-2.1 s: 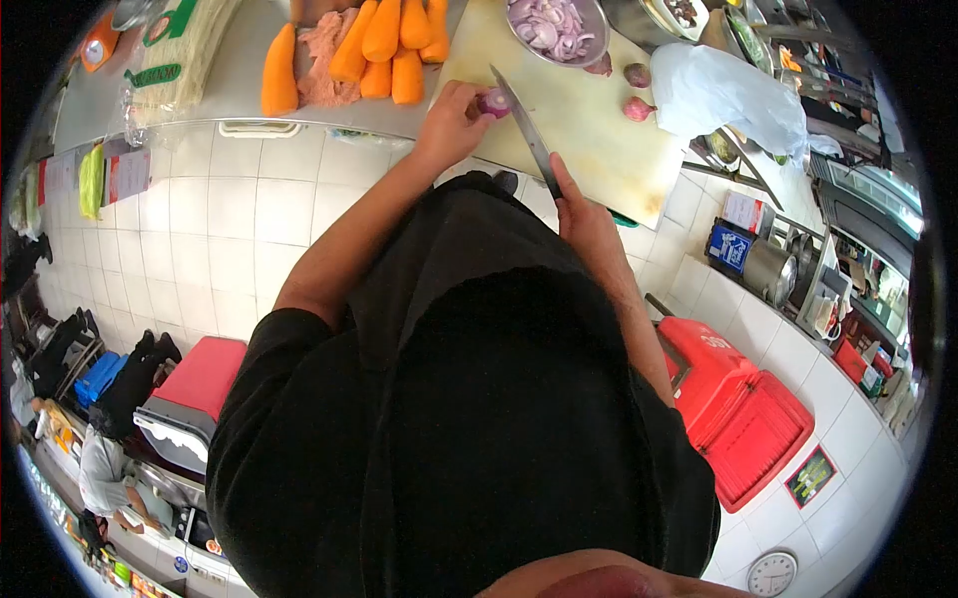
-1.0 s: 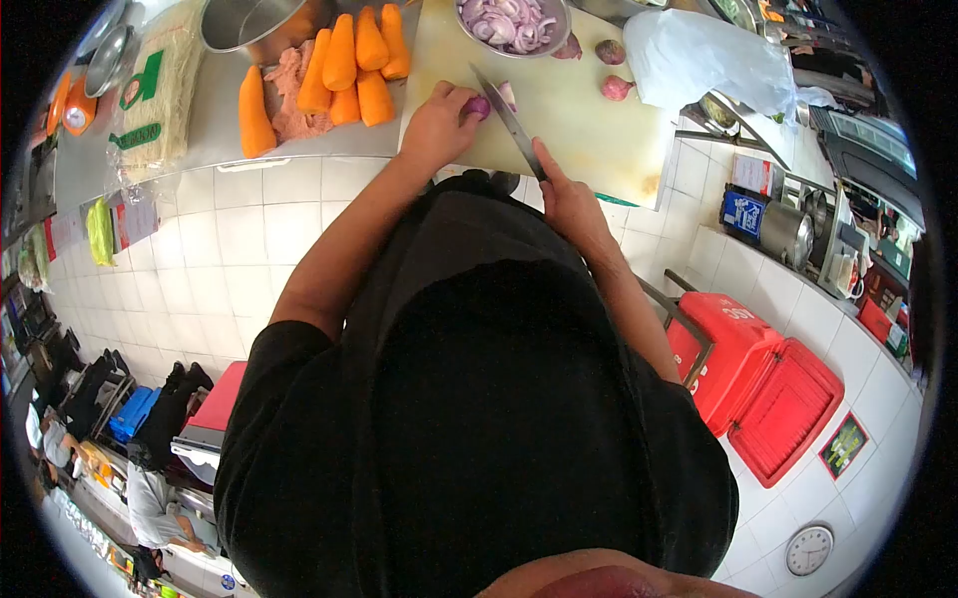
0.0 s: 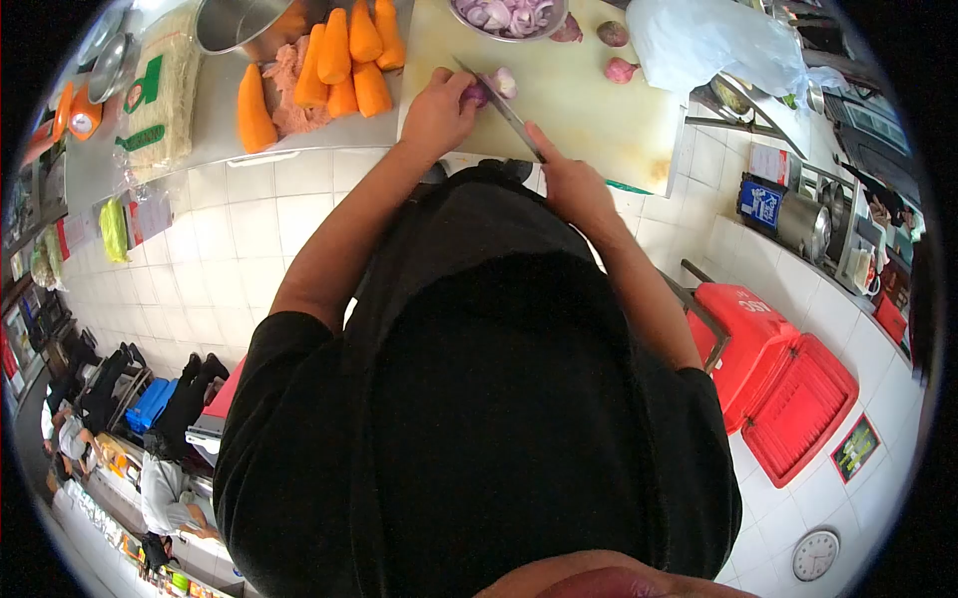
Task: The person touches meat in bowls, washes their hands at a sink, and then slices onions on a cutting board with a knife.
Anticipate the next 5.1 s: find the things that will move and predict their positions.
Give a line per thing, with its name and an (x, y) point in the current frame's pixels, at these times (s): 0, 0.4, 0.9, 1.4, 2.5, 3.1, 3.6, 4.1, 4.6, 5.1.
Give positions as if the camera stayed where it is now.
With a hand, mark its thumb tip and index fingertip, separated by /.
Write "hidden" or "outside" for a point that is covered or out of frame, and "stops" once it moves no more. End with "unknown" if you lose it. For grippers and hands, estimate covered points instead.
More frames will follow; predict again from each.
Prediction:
large kitchen knife: (518, 126) (519, 127) (519, 133) (521, 129) (530, 125) (563, 128) (567, 141) (558, 138) (567, 141) (627, 142)
peeled red onion: (474, 94) (473, 95) (472, 96) (471, 96) (481, 114) (513, 115) (516, 110) (517, 106) (530, 110) (559, 114)
left hand: (474, 100)/(473, 85) (475, 100)/(471, 85) (475, 101)/(468, 86) (476, 101)/(470, 84) (477, 118)/(491, 104) (503, 112)/(505, 106) (503, 106)/(503, 101) (500, 106)/(500, 101) (503, 108)/(502, 101) (540, 86)/(542, 70)
right hand: (549, 173)/(533, 125) (550, 174)/(533, 124) (551, 181)/(534, 126) (547, 169)/(537, 121) (549, 184)/(537, 134) (584, 181)/(571, 127) (607, 193)/(584, 144) (592, 179)/(567, 131) (590, 177)/(581, 132) (638, 188)/(644, 141)

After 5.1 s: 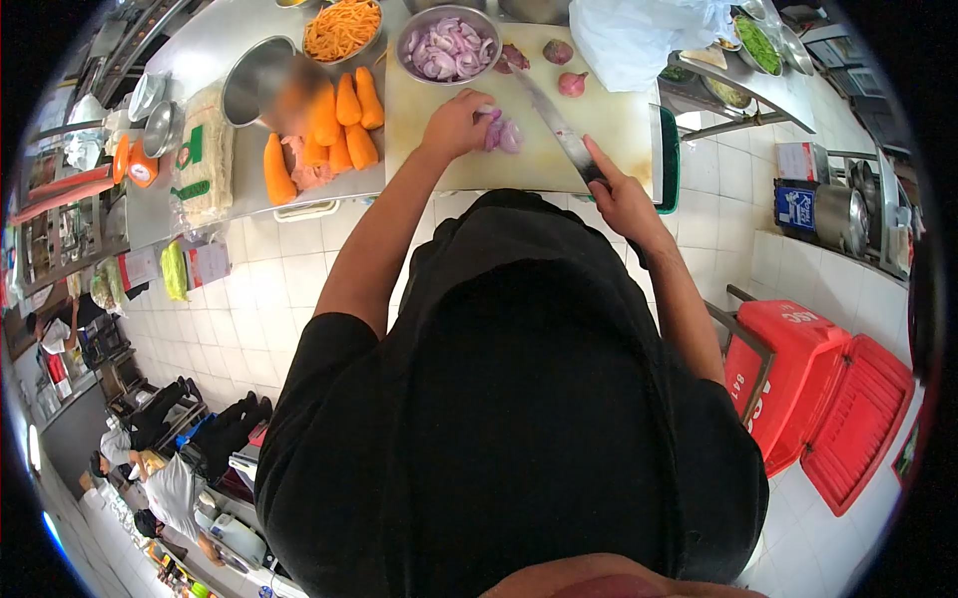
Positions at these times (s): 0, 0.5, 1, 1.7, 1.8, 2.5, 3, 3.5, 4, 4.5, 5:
large kitchen knife: (572, 145) (529, 187) (560, 158) (534, 157) (529, 152) (532, 150) (533, 155) (538, 161) (530, 164) stops
peeled red onion: (503, 135) (503, 135) (531, 117) stops
peeled red onion half: (485, 112) (452, 106) (463, 113) (485, 136) (484, 135) (481, 136) (480, 136) (481, 138) (482, 149) (485, 147) (481, 140)
left hand: (490, 117)/(490, 102) (441, 104)/(430, 95) (471, 118)/(460, 105) (485, 139)/(482, 127) (485, 139)/(482, 128) (485, 140)/(479, 131) (487, 140)/(480, 131) (489, 138)/(482, 126) (493, 153)/(488, 140) (484, 147)/(483, 143) (484, 145)/(481, 142)
right hand: (595, 188)/(587, 139) (577, 211)/(547, 178) (590, 191)/(572, 152) (573, 201)/(544, 151) (570, 199)/(540, 148) (573, 190)/(537, 147) (574, 196)/(540, 148) (564, 183)/(539, 143) (566, 195)/(535, 152) stops

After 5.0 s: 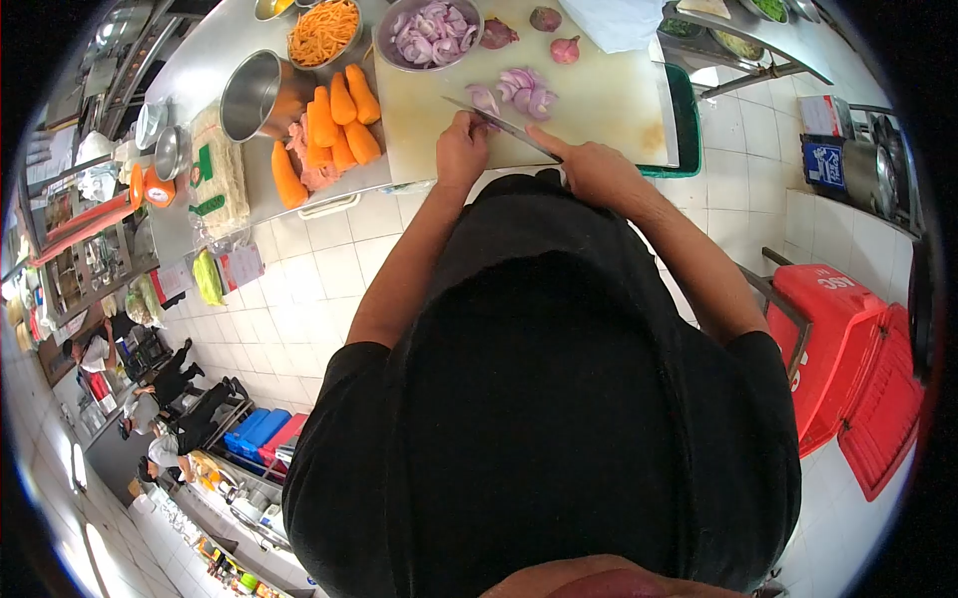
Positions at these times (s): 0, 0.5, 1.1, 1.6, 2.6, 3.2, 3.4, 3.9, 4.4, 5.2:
large kitchen knife: (528, 141) (549, 128) (617, 138) (620, 130) (551, 166) (507, 155) (468, 127) (570, 133) (537, 171) (496, 151)
peeled red onion: (525, 91) (522, 93) (519, 94) (516, 97) (523, 114) (519, 91) (473, 40) hidden hidden hidden
left hand: (481, 126)/(478, 122) (487, 132)/(481, 112) (508, 136)/(518, 106) (479, 129)/(477, 97) (528, 116)/(513, 79) (526, 87)/(511, 59) (481, 34)/(465, 17) (416, 14)/outside (471, 127)/(466, 98) (415, 48)/(412, 24)
right hand: (571, 172)/(531, 128) (584, 158)/(559, 112) (651, 166)/(638, 139) (646, 170)/(643, 146) (559, 194)/(549, 198) (507, 170)/(501, 176) (473, 132)/(471, 146) (578, 179)/(584, 155) (554, 204)/(541, 200) (515, 181)/(509, 186)

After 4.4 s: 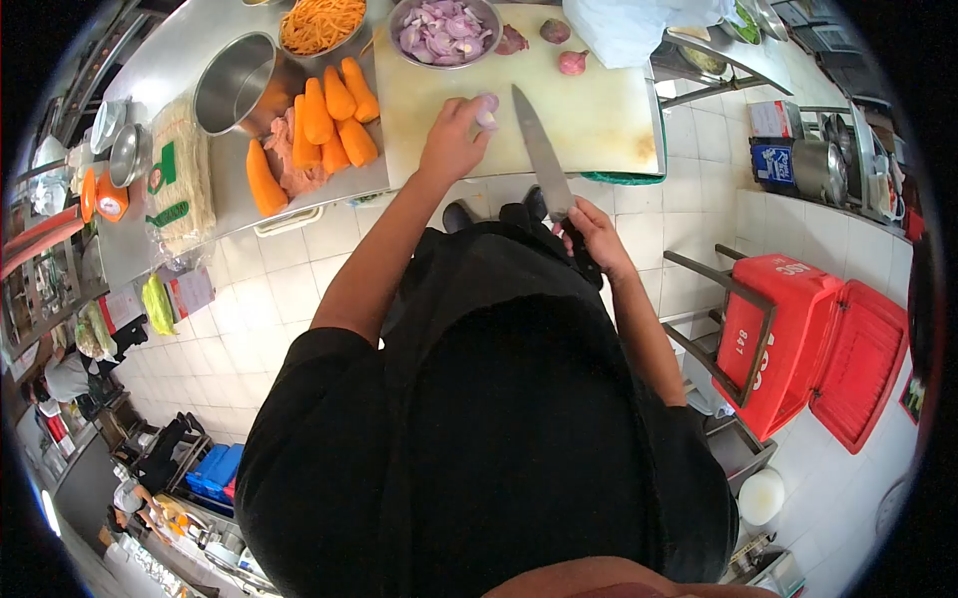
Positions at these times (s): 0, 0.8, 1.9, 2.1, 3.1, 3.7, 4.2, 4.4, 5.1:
large kitchen knife: (551, 176) (539, 153) (646, 154) (641, 154) (603, 129) (612, 140) (616, 141) (618, 139) (591, 127)
unpeeled pinkish red onion: (572, 63) (572, 63) (567, 72) (562, 102) (561, 105) (540, 104) stops
left hand: (485, 130)/(483, 100) (442, 42)/(443, 17) (584, 80)/(567, 69) (581, 109)/(564, 99) (574, 116)/(566, 101) (552, 100)/(535, 97) (555, 97)/(541, 95) stops
right hand: (568, 209)/(553, 205) (558, 183)/(548, 189) (656, 199)/(652, 177) (662, 202)/(656, 154) (625, 170)/(609, 126) (631, 176)/(620, 129) (643, 185)/(626, 138) (647, 182)/(627, 137) (609, 164)/(594, 117)

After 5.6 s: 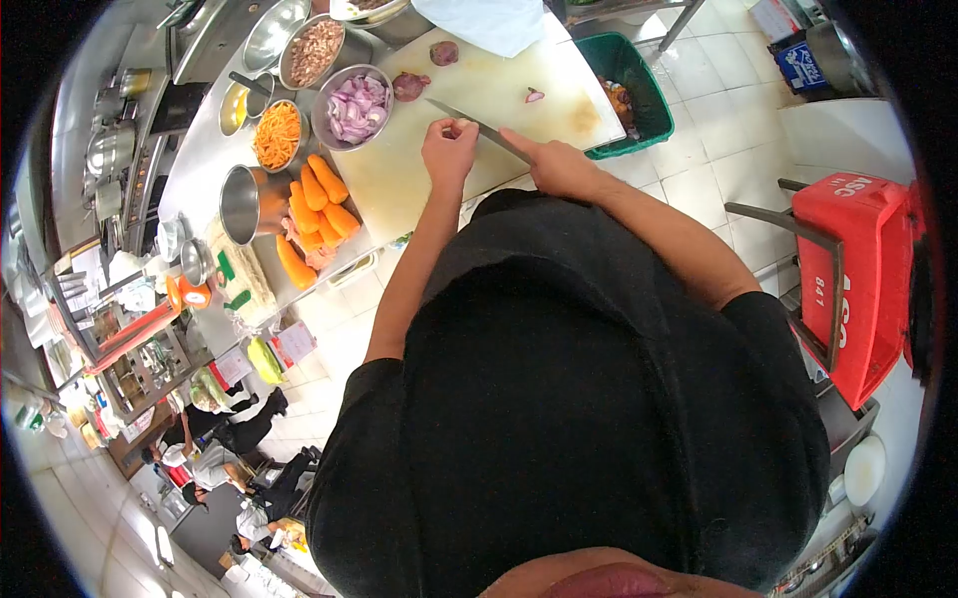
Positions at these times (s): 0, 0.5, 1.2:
large kitchen knife: (497, 138) (499, 139) (516, 130)
unpeeled pinkish red onion: (460, 130) (461, 132) (438, 145)
left hand: (474, 126)/(451, 123) (471, 127)/(451, 124) (430, 152)/(427, 132)
right hand: (534, 172)/(503, 130) (539, 171)/(506, 128) (541, 156)/(524, 125)

